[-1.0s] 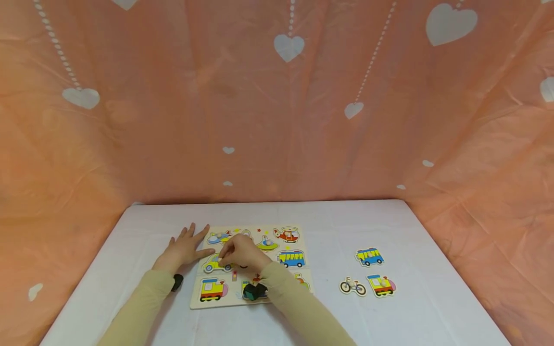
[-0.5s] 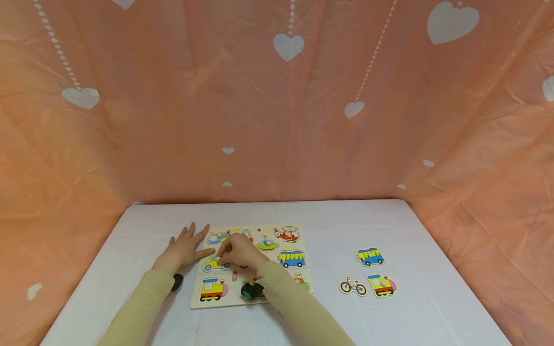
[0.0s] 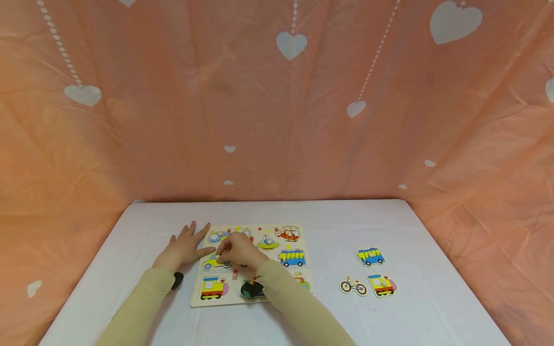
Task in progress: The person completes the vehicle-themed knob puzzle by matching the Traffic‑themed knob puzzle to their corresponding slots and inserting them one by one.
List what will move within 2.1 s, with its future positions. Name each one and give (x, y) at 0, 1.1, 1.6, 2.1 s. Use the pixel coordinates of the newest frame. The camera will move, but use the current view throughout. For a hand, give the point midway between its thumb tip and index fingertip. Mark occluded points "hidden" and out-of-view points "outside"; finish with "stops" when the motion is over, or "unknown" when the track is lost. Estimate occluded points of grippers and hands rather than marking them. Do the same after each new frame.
right hand: (213, 260) (214, 261) (224, 256) (239, 249)

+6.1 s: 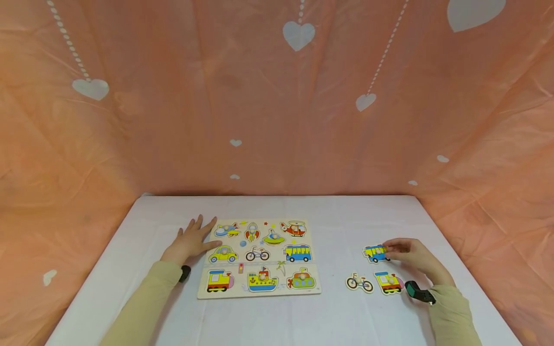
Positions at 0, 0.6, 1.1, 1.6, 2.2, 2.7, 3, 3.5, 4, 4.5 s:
blue and yellow bus puzzle piece: (377, 253) (377, 253) (377, 253) (377, 253) (376, 253) (375, 253) (371, 251) (357, 250) (331, 253) (298, 255)
right hand: (382, 252) (379, 254) (375, 252) (375, 253) (374, 253) (373, 252) (370, 251) (355, 251) (328, 252) (299, 254)

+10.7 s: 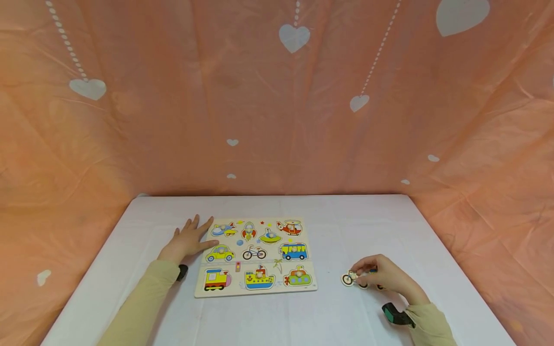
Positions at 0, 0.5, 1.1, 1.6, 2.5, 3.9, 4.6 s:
bicycle puzzle piece: (354, 279) (353, 280) (351, 276) (334, 262) (281, 252) (254, 253) (253, 253)
right hand: (351, 276) (350, 279) (347, 275) (330, 261) (276, 250) (249, 253) (248, 252)

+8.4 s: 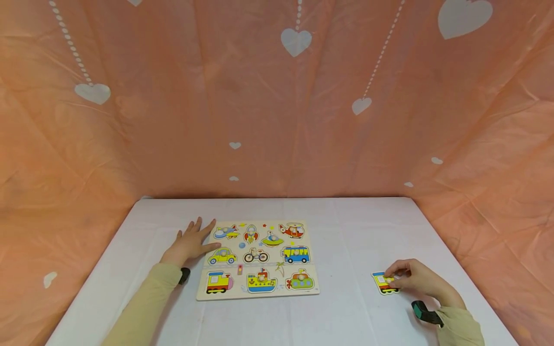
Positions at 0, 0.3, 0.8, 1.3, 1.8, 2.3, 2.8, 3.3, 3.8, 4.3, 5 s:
red and yellow train puzzle piece: (386, 283) (385, 281) (367, 273) (340, 267) (308, 273) (275, 271) (246, 279) (227, 282) (220, 285) stops
right hand: (385, 282) (384, 281) (365, 272) (339, 267) (305, 270) (273, 270) (242, 277) (224, 281) (216, 286) (214, 283) (213, 282)

